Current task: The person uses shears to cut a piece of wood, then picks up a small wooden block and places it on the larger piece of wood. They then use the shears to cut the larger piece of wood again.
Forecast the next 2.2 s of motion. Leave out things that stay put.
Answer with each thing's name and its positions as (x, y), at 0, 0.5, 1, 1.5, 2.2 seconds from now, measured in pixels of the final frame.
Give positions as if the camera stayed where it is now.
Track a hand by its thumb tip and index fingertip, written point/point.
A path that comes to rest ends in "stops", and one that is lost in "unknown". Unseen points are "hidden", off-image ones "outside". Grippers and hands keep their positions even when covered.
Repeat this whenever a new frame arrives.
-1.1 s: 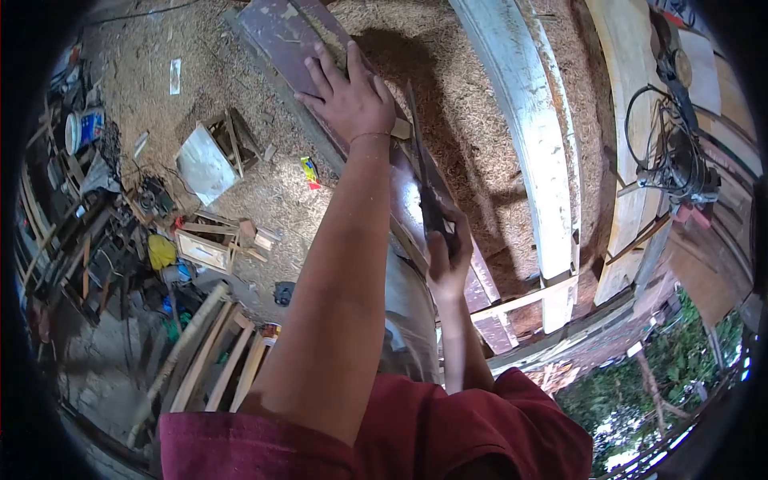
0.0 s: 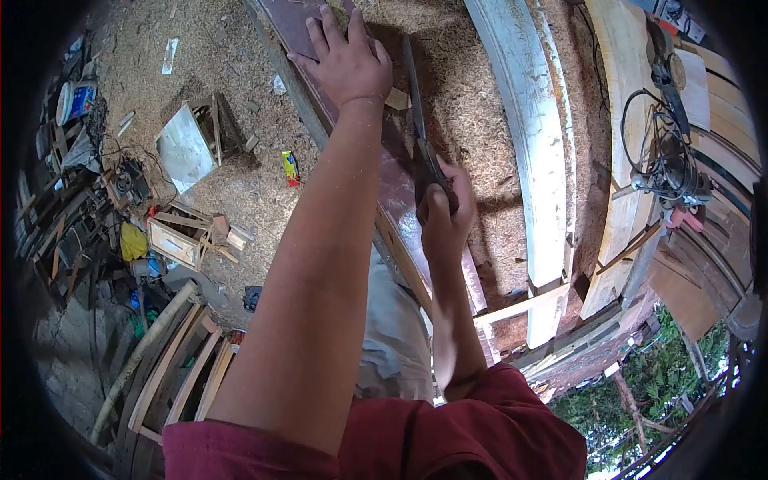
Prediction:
right hand: (431, 192)/(429, 169) (432, 205)/(432, 183) (432, 201)/(433, 177) (433, 209)/(433, 183) (422, 193)/(427, 168)

